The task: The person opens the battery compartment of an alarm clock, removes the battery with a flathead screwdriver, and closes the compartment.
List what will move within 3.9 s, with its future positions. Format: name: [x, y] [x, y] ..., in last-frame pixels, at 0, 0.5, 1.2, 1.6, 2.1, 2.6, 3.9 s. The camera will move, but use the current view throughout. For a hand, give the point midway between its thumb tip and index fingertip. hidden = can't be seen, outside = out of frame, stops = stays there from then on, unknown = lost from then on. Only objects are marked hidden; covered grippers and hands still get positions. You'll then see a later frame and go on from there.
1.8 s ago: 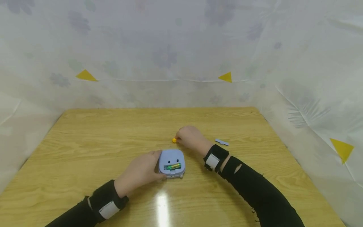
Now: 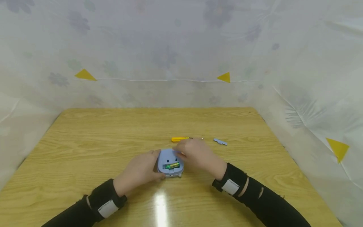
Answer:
green and gold battery: [172, 166] [172, 166] [171, 166] [171, 166] [171, 166] [172, 163] [212, 130]
right hand: [176, 153] [174, 161] [174, 166] [176, 166] [177, 167] [178, 164] [215, 131]

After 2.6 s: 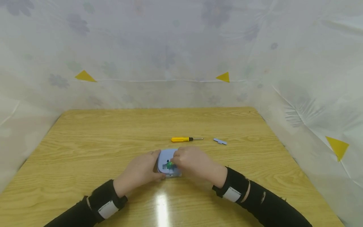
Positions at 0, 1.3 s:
green and gold battery: [171, 163] [212, 130]
right hand: [178, 163] [215, 131]

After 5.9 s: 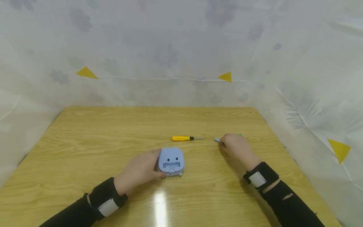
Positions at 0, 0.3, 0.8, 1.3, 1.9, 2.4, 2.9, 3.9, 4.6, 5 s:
light blue battery cover: [219, 141] [220, 141] [219, 141] [212, 141] [192, 142] [182, 148] [174, 157] [169, 165] stops
right hand: [223, 146] [223, 146] [225, 146] [218, 144] [200, 144] [189, 149] [182, 157] [176, 169] stops

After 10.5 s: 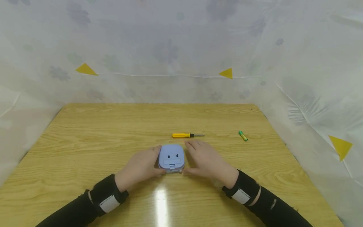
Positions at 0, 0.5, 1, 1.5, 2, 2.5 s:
right hand: [186, 157] [184, 160] [183, 159] [182, 159] [182, 160] [185, 165]

